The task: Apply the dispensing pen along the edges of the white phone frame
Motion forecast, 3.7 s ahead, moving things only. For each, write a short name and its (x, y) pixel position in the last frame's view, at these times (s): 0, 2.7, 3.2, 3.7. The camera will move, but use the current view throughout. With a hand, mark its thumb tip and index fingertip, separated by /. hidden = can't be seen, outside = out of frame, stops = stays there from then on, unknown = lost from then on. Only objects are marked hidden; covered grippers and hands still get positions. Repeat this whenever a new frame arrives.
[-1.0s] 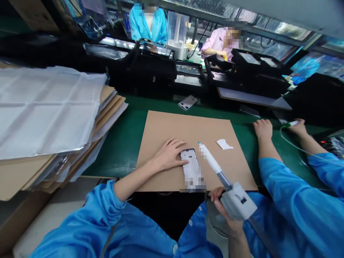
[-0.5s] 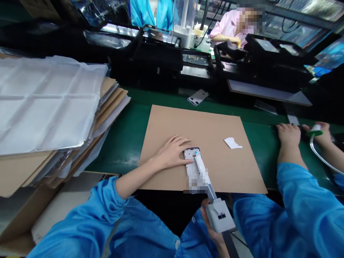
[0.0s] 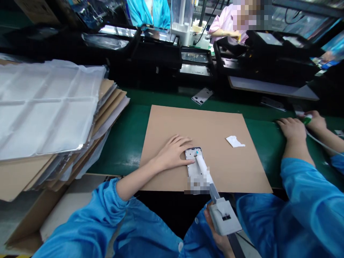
white and gray dispensing pen: (216, 196) (215, 194) (228, 184) (250, 166)
left hand: (195, 163)/(194, 148) (194, 162)/(194, 147) (194, 161)/(193, 147) (193, 183)/(200, 172)
right hand: (281, 126)/(276, 123) (312, 132)/(312, 146) unknown

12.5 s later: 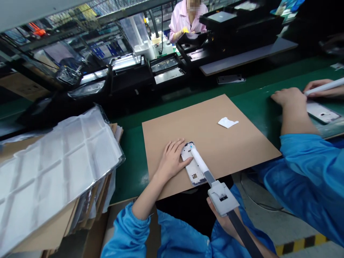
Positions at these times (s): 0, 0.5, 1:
left hand: (191, 157)/(187, 143) (191, 158)/(186, 143) (187, 166)/(194, 157)

